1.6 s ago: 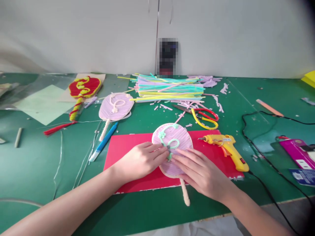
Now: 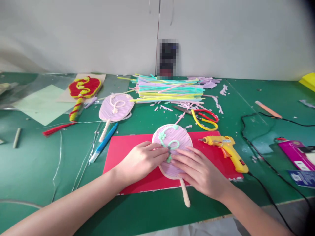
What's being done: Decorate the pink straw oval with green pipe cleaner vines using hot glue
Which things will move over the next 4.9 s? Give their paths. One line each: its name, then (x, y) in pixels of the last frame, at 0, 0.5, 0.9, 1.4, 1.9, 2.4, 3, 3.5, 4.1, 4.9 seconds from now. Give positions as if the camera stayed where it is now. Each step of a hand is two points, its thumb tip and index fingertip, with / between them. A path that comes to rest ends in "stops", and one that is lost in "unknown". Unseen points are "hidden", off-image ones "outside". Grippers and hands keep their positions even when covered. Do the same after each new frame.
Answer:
pink oval fan with green vine: (172, 151) (172, 151) (172, 151) (172, 151) (173, 151) (173, 151) (173, 151) (174, 151) (173, 151) (179, 153)
left hand: (165, 160)/(169, 156) (165, 159)/(169, 156) (165, 159)/(168, 156) (165, 159)/(168, 156) (165, 159)/(169, 157) (165, 159)/(169, 158) (165, 157)/(170, 154) (162, 152)/(167, 149) (162, 153)/(168, 148) (166, 148)/(169, 141)
right hand: (181, 170)/(171, 162) (181, 170)/(170, 161) (180, 172)/(170, 163) (180, 172)/(170, 163) (184, 171)/(173, 163) (185, 168)/(173, 162) (184, 172)/(172, 161) (179, 173)/(170, 159) (181, 169)/(170, 158) (238, 154)/(240, 147)

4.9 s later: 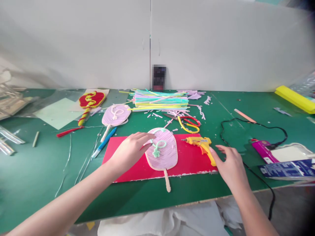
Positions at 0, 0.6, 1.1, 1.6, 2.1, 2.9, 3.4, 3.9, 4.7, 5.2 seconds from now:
pink oval fan with green vine: (161, 149) (160, 149) (159, 150) (161, 163) (163, 162) (157, 161) stops
yellow hot glue gun: (204, 145) (204, 144) (207, 143) (208, 143) (218, 140) (178, 139) (173, 142) (173, 143) stops
left hand: (151, 144)/(155, 140) (142, 138)/(140, 133) (158, 131)/(155, 129) (163, 142)/(159, 137) (164, 140)/(163, 133) (150, 137)/(149, 138) (149, 137)/(149, 138) (149, 138)/(149, 138) (149, 139)/(150, 139) (148, 142)/(150, 139)
right hand: (211, 151)/(216, 146) (207, 149)/(209, 152) (211, 149)/(210, 150) (212, 149)/(210, 150) (220, 147)/(216, 147) (176, 151)/(183, 145) (174, 153)/(179, 147) (175, 153)/(179, 148) (175, 153)/(180, 149) (174, 154)/(182, 150)

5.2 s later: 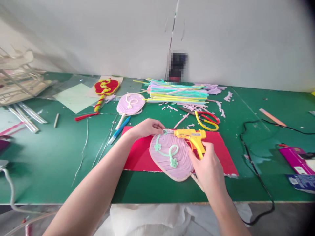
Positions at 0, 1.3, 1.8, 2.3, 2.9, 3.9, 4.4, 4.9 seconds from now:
yellow hot glue gun: (195, 139) (230, 136) (229, 135) (229, 135) (229, 135) (230, 138) stops
short pink pipe cleaner piece: (181, 121) (181, 121) (181, 121) (181, 121) (171, 113) (175, 114) stops
right hand: (191, 149)/(199, 146) (218, 143)/(230, 143) (182, 145)/(184, 147) (226, 103)/(224, 96) (179, 117)/(175, 117) (226, 144)/(229, 148) (222, 142)/(229, 146) (223, 143)/(229, 146)

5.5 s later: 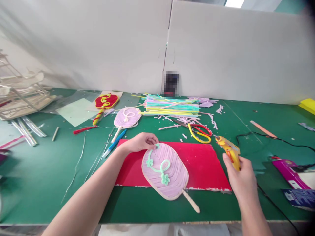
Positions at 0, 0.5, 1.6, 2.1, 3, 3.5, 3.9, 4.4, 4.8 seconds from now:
pink oval fan with green vine: (165, 171) (166, 166) (166, 164) stops
yellow hot glue gun: (230, 150) (218, 142) (169, 141) (171, 139) (171, 139) (171, 139) (193, 136) (260, 96) (185, 128)
right hand: (223, 156)/(231, 159) (212, 153)/(223, 147) (172, 149)/(171, 150) (173, 148)/(171, 150) (172, 148)/(171, 151) (173, 148)/(171, 151) (195, 146)/(194, 141) (247, 107)/(256, 91) (184, 138)/(188, 133)

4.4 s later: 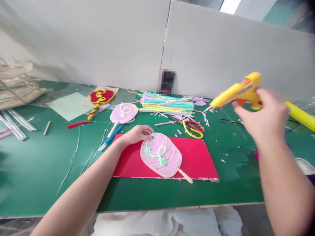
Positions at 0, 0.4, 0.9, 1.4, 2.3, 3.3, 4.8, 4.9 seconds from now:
yellow hot glue gun: (244, 93) (182, 124) (177, 129) (177, 129) (178, 130) stops
right hand: (234, 104)/(242, 91) (179, 132)/(182, 128) (175, 137)/(178, 136) (174, 137)/(178, 137) (176, 137)/(179, 137) stops

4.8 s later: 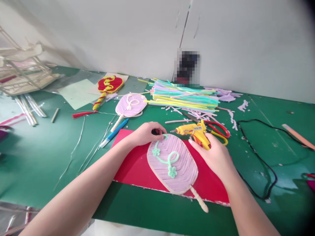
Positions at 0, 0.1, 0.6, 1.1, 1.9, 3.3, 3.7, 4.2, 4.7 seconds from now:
yellow hot glue gun: (196, 132) (196, 132) (193, 133) (193, 133) (193, 132) (193, 131) (193, 131) (210, 127) (213, 126)
left hand: (164, 137)/(166, 134) (164, 137)/(166, 134) (164, 137)/(166, 134) (164, 138)/(166, 134) (164, 137)/(166, 134) (164, 137)/(166, 134) (164, 137)/(166, 134) (156, 124)/(158, 127) (152, 153)/(147, 155)
right hand: (191, 141)/(199, 139) (193, 140)/(197, 139) (196, 140)/(195, 135) (196, 140)/(196, 135) (195, 141)/(197, 132) (194, 141)/(196, 133) (194, 141)/(195, 133) (211, 134)/(209, 135) (217, 132)/(209, 135)

